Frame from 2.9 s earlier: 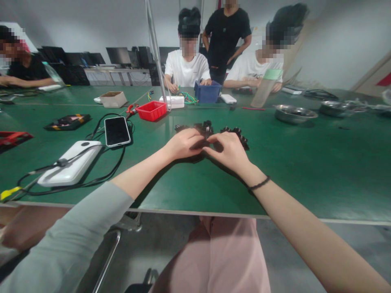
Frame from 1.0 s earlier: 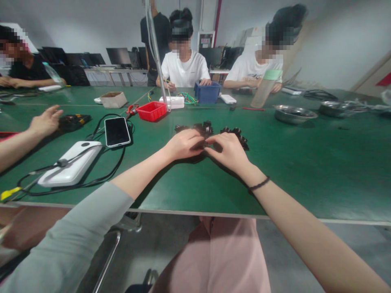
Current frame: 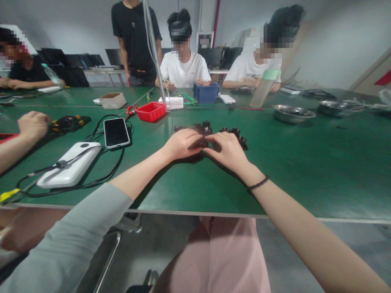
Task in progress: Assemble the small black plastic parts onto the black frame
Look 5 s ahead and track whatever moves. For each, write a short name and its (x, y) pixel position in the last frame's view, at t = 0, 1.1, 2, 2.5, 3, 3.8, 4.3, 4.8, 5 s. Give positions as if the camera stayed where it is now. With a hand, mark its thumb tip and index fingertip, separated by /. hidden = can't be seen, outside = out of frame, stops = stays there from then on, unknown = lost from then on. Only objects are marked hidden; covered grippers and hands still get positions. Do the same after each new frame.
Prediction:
black plastic frame with fitted parts: (204, 143) (205, 144) (206, 143) (206, 142) (209, 141) (218, 138) (223, 132) (224, 130) (226, 130)
right hand: (203, 149)/(205, 141) (206, 147)/(204, 141) (206, 147)/(204, 142) (208, 146)/(206, 140) (210, 144)/(207, 139) (218, 140)/(213, 134) (224, 136)/(220, 129) (224, 135)/(223, 130) (224, 134)/(226, 131)

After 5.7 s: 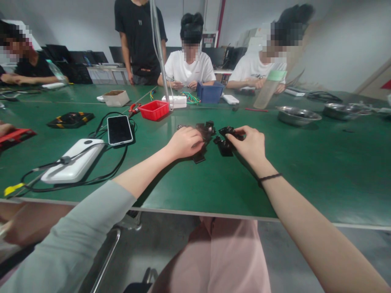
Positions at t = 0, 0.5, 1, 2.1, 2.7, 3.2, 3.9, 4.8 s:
left hand: (202, 143)/(201, 142) (203, 142)/(201, 142) (204, 143)/(203, 141) (215, 143)/(221, 140) (215, 144)/(220, 143) (213, 147)/(216, 144) (212, 146)/(215, 143) (210, 146)/(214, 142)

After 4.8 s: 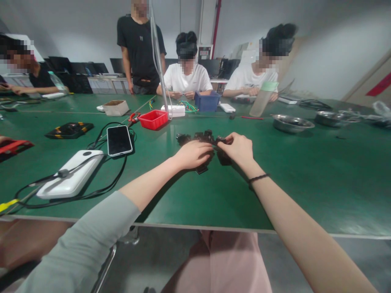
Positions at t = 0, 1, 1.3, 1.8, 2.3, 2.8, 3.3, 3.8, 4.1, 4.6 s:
right hand: (220, 143)/(224, 143) (219, 144)/(223, 145) (219, 144)/(223, 145) (218, 145)/(222, 146) (218, 145)/(221, 147) (218, 146)/(223, 146) (218, 137)/(225, 144) (222, 161)/(218, 150) (223, 160)/(218, 150) (221, 156)/(217, 148)

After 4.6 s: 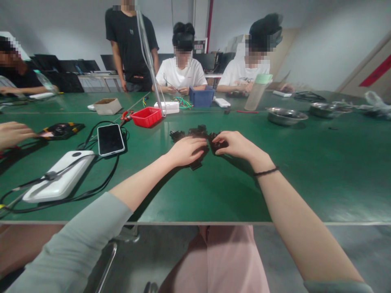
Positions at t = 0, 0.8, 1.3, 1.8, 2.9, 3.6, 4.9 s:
left hand: (203, 151)/(207, 146) (196, 142)/(201, 136) (189, 143)/(194, 142) (187, 140)/(192, 140) (176, 141)/(185, 141) (182, 144)/(182, 142) (182, 140)/(183, 134)
right hand: (216, 152)/(212, 144) (211, 143)/(210, 140) (202, 157)/(196, 159) (198, 167)/(196, 167) (199, 161)/(197, 161) stops

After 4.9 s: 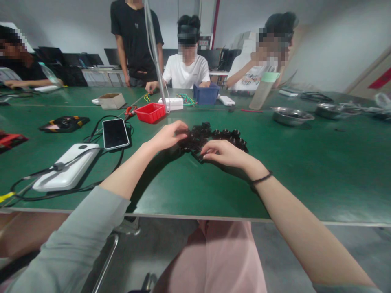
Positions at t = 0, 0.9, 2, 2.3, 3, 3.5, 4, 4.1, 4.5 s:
black plastic frame: (198, 156) (199, 155) (201, 146) (201, 144) stops
small black plastic part: (188, 133) (193, 132) (194, 132) (195, 132) (198, 135) (198, 136) stops
left hand: (186, 137)/(187, 130) (192, 138)/(193, 127) (192, 138)/(193, 129) (195, 138)/(195, 129) (198, 140)/(197, 135) (199, 140)/(198, 137) (201, 141)/(198, 139) stops
right hand: (203, 157)/(201, 157) (203, 155)/(202, 156) (211, 148)/(205, 151) (215, 147)/(208, 151) (214, 146)/(209, 150) (216, 145)/(209, 150) (217, 146)/(210, 151) (216, 146)/(209, 151) (219, 146)/(211, 150)

